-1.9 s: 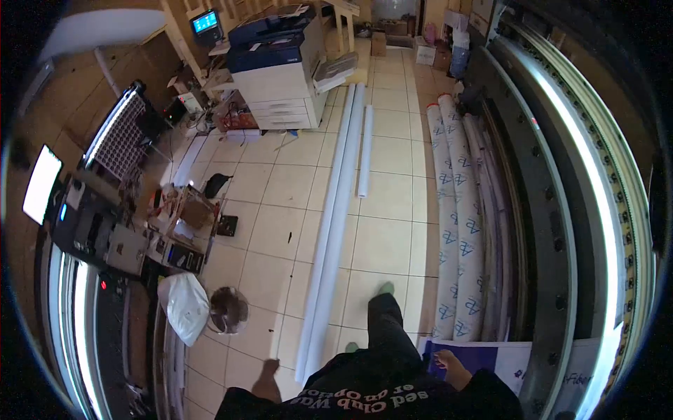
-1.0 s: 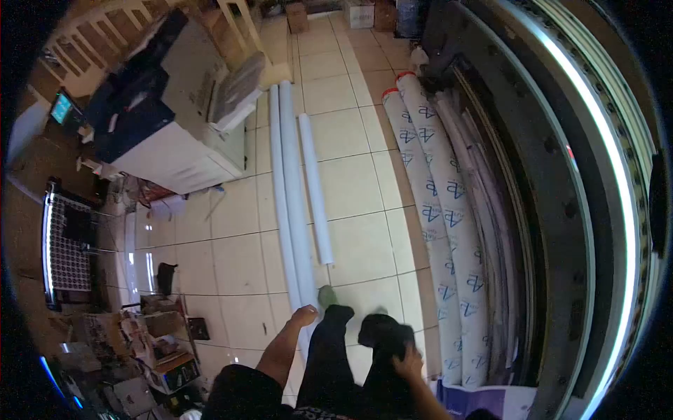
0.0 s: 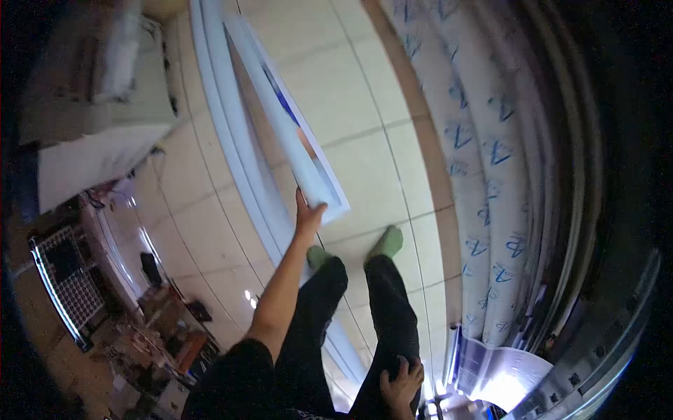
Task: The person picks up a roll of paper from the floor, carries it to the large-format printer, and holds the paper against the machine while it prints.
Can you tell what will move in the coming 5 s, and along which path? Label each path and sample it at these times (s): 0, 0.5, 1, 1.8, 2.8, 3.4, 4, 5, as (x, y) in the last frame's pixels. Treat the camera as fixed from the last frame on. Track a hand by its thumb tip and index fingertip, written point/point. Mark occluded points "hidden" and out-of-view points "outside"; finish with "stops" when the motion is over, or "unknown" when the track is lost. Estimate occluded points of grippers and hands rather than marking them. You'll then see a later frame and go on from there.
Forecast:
short white roll of printed paper: (279, 115) (174, 119) (435, 402) (486, 419) hidden outside outside outside
right hand: (383, 374)/(402, 358) (331, 379)/(351, 346) outside outside unknown

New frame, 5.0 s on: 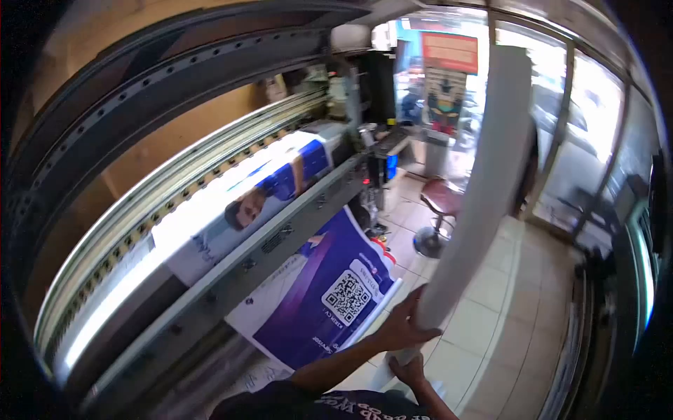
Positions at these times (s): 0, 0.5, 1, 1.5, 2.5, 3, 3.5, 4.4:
short white roll of printed paper: (469, 241) (310, 256) (382, 337) (411, 381) (391, 349) (414, 354) (349, 412) outside
left hand: (431, 339)/(424, 285) (363, 254)/(337, 234) (327, 349)/(316, 343) (389, 412)/(360, 403) (370, 376)/(341, 356) outside/(317, 417) outside outside
right hand: (384, 363)/(394, 347) (440, 312)/(437, 293) (514, 279)/(504, 275) (501, 272)/(497, 269) (497, 268)/(492, 262) (491, 238)/(484, 241) (435, 247)/(424, 257) (317, 267)/(316, 281)

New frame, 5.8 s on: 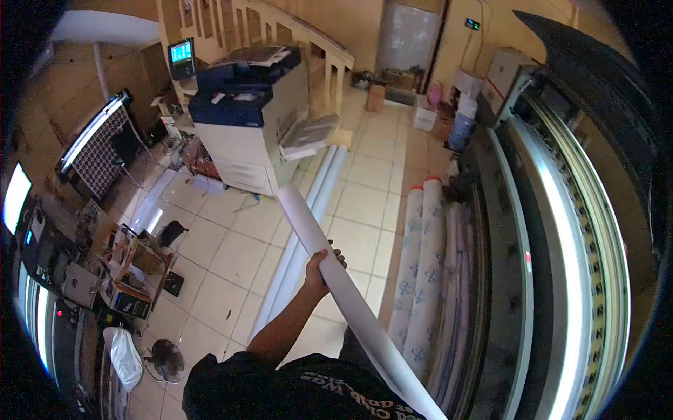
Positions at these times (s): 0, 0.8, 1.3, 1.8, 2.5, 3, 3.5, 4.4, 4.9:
short white roll of printed paper: (344, 292) (319, 135) (331, 73) (339, 144) (311, 168) (307, 216) (307, 216) hidden hidden
left hand: (323, 249)/(330, 242) (278, 108)/(278, 110) (332, 95)/(322, 94) (327, 145)/(319, 151) (312, 205)/(309, 212) (334, 304)/(331, 310) (429, 353)/(430, 355) (341, 416)/(348, 413) outside
right hand: (461, 376)/(447, 377) (442, 260)/(440, 274) (436, 216)/(435, 219) (350, 183)/(346, 187) (401, 198)/(402, 202) (369, 206)/(368, 208) (284, 270)/(282, 270) (187, 385)/(188, 385) outside

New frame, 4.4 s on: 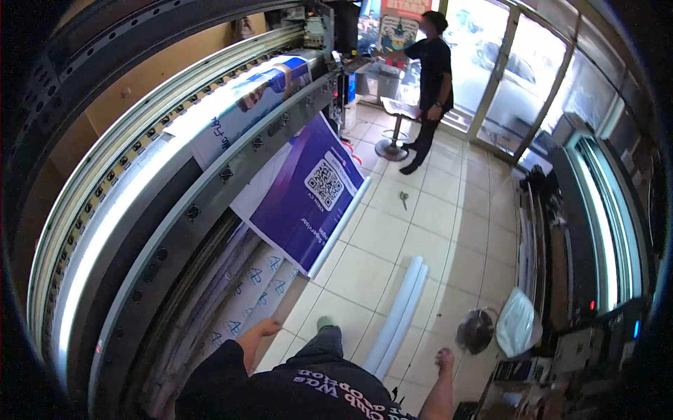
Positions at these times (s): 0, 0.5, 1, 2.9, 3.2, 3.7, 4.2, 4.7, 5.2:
left hand: (283, 330)/(278, 326) (268, 263)/(264, 268) (231, 172)/(226, 177) (227, 162)/(230, 171) (225, 164)/(229, 174) (224, 165)/(231, 176) (223, 172)/(231, 182) (226, 162)/(228, 174) (224, 155)/(229, 170)
right hand: (439, 351)/(439, 350) (415, 290)/(415, 293) (425, 191)/(426, 195) (312, 85)/(322, 82) (311, 84)/(321, 81) (311, 86)/(321, 83) stops

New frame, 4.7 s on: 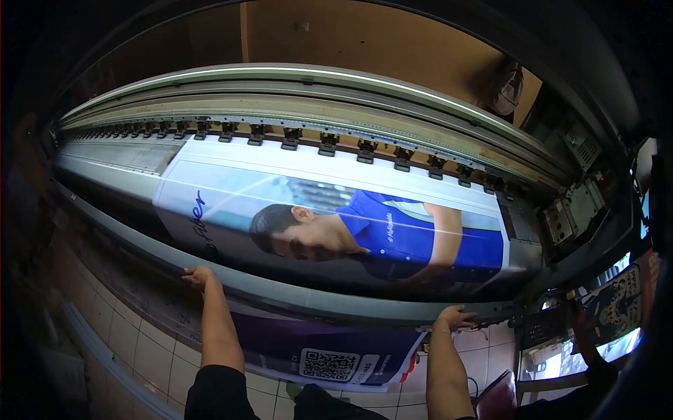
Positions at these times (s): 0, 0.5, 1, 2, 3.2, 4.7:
left hand: (185, 269)/(184, 277) (188, 262)/(186, 278) (195, 262)/(178, 273) (286, 296)/(281, 286) (292, 314)/(285, 283) (292, 315)/(287, 281)
right hand: (463, 307)/(477, 315) (465, 306)/(477, 315) (465, 304)/(478, 313) (335, 308)/(343, 292) stops

